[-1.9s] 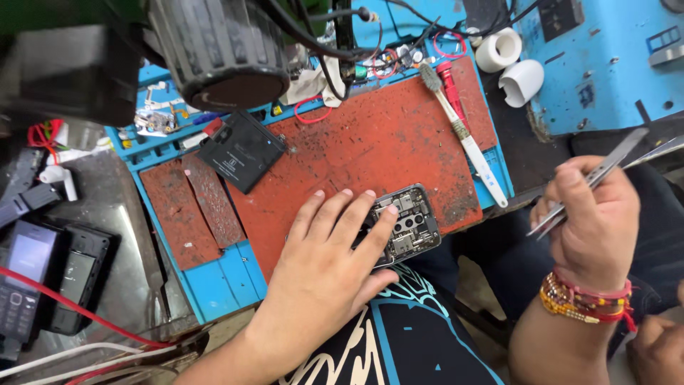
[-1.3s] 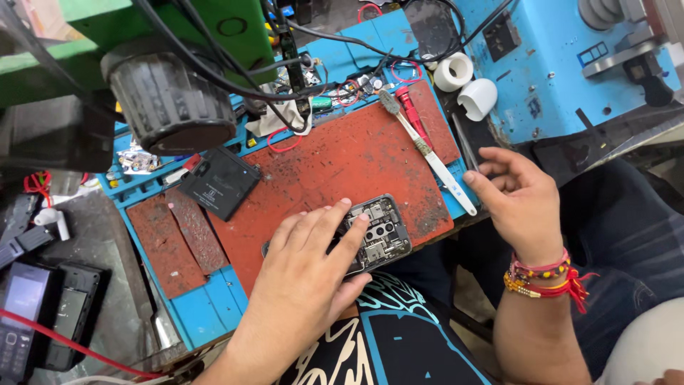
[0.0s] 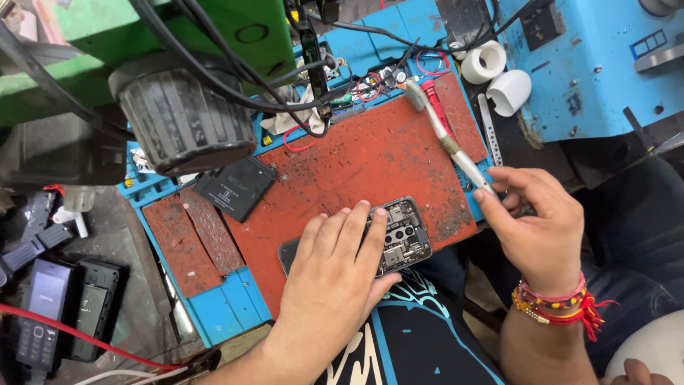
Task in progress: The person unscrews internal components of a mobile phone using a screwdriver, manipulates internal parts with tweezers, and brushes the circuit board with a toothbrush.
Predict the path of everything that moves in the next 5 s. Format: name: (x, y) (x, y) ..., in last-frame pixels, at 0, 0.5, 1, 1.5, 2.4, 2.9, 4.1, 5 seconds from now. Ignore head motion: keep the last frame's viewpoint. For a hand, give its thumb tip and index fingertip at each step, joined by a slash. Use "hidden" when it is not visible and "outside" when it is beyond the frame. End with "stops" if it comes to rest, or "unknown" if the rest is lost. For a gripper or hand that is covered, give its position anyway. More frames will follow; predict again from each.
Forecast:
white toothbrush: (450, 144) (492, 110) stops
red precision screwdriver: (438, 109) (438, 109) (438, 109) (440, 117) (499, 208) (462, 237) (458, 240) (457, 242)
right hand: (478, 193)/(493, 170) (514, 164)/(529, 156) (463, 161)/(473, 147) (449, 141)/(451, 116) (472, 209)/(490, 193) (429, 230)/(448, 226) (428, 235)/(446, 229) (427, 234)/(443, 230)

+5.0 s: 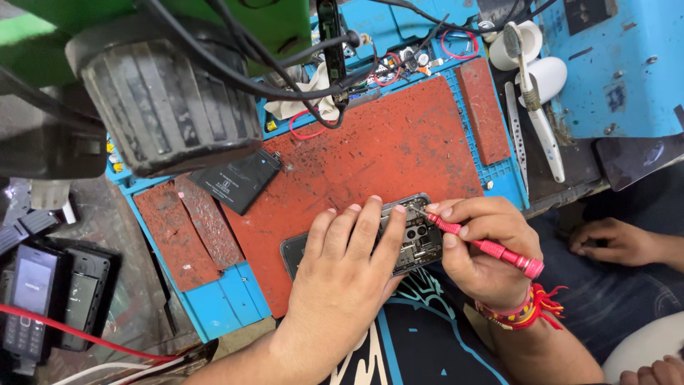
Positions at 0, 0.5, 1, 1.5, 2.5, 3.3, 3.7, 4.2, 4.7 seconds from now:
red precision screwdriver: (481, 244) (480, 246) (481, 248) (481, 248) (480, 244) (487, 239) (462, 242) stops
opened smartphone with exposed circuit board: (393, 237) (393, 240) (394, 240) (394, 240) (394, 236) (378, 244) stops
left hand: (397, 277)/(398, 209) (398, 276)/(400, 210) (399, 279)/(399, 210) (398, 276)/(400, 210) (396, 275)/(399, 208) (392, 295)/(369, 214) (394, 296)/(370, 217) (390, 299)/(370, 216) (390, 301)/(371, 215)
right hand: (445, 230)/(463, 228) (443, 230)/(460, 229) (443, 232)/(462, 234) (444, 232)/(462, 233) (442, 230)/(461, 228) (451, 228)/(471, 225) (430, 236)/(448, 230) (427, 236)/(443, 231) (425, 237)/(444, 232)

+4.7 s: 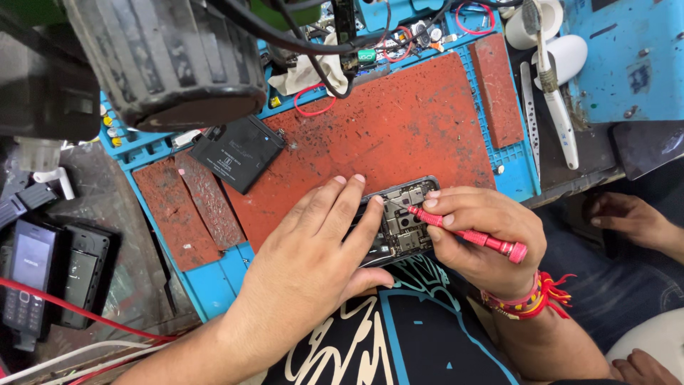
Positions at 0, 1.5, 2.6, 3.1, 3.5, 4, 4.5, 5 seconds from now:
red precision screwdriver: (463, 230) (462, 232) (461, 232) (461, 232) (462, 232) (465, 233) (534, 219) (570, 243)
opened smartphone with exposed circuit board: (381, 230) (381, 229) (382, 229) (383, 228) (382, 228) (381, 232) (367, 236) (371, 234)
left hand: (391, 286)/(374, 198) (390, 287)/(374, 197) (390, 287)/(375, 198) (390, 288)/(374, 200) (391, 288)/(375, 199) (389, 287)/(373, 201) (357, 295)/(336, 223) (364, 291)/(356, 237)
right hand: (428, 223)/(448, 217) (429, 225)/(447, 220) (430, 226)/(447, 219) (428, 225)/(445, 220) (429, 229)/(448, 223) (434, 233)/(453, 226) (511, 210)/(526, 205) (571, 246)/(560, 236)

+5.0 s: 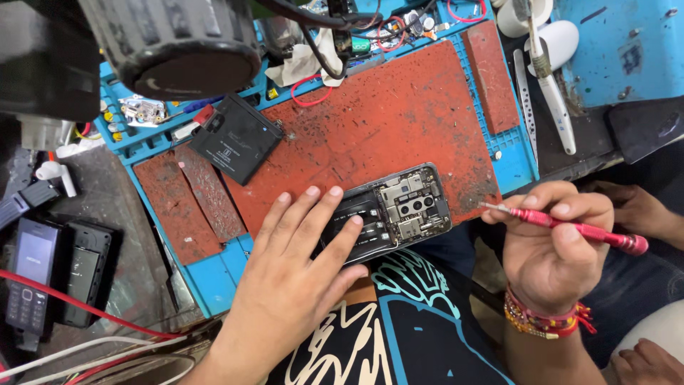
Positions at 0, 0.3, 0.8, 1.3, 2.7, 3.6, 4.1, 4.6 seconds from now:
red precision screwdriver: (566, 226) (566, 252) (503, 250) (461, 178) (446, 223) (447, 228) (444, 228) (453, 229)
opened smartphone with exposed circuit board: (371, 219) (380, 214) (414, 231) (444, 221) (429, 201) stops
left hand: (365, 276)/(356, 221) (374, 269)/(367, 213) (412, 289)/(402, 243) (404, 298)/(404, 259) (395, 263)/(396, 194) (391, 257)/(394, 193) stops
right hand: (567, 228)/(557, 220) (535, 249)/(527, 247) (463, 239)/(466, 241) (446, 200)/(432, 172) (445, 223)/(419, 183) (441, 231)/(420, 192) (440, 231)/(419, 193) (437, 225)/(426, 188)

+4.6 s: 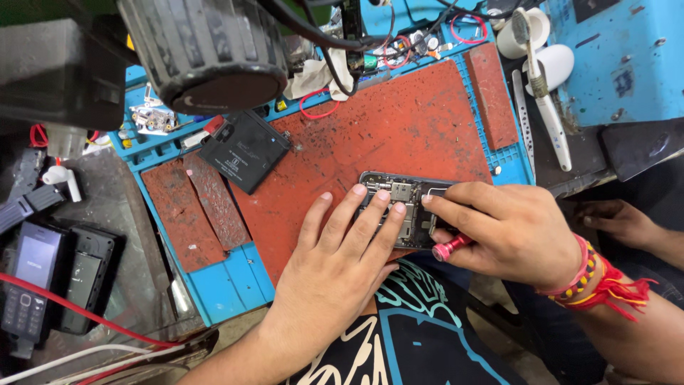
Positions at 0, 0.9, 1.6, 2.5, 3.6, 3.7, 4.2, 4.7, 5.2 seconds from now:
red precision screwdriver: (455, 244) (450, 238) (465, 233) (452, 255) (451, 254) (450, 253) (446, 255) (443, 254) (454, 259)
right hand: (439, 239)/(429, 202) (442, 242)/(422, 199) (455, 232)/(435, 198) (444, 253)/(427, 217) (447, 257)/(422, 217) (449, 254)/(422, 217) (447, 256)/(421, 217) (447, 255)/(417, 215) (447, 250)/(433, 214)

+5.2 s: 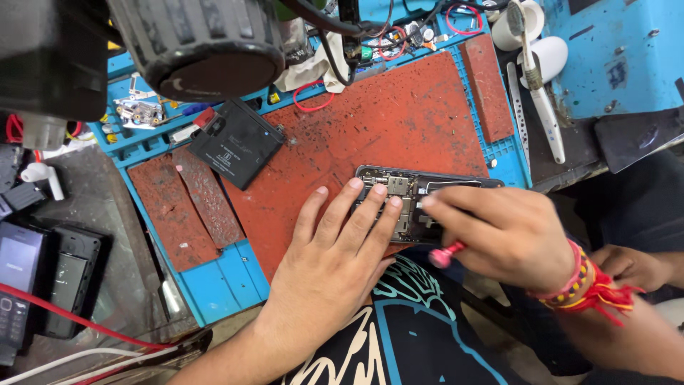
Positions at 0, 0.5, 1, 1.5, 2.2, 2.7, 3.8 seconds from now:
red precision screwdriver: (453, 249) (587, 323) (444, 269) (446, 264) (445, 253) (444, 254) (507, 245)
right hand: (445, 240)/(432, 204) (484, 268)/(492, 231) (422, 276)/(413, 223) (434, 272)/(421, 221) (431, 268)/(415, 218) (434, 270)/(418, 219) (467, 258)/(488, 185)

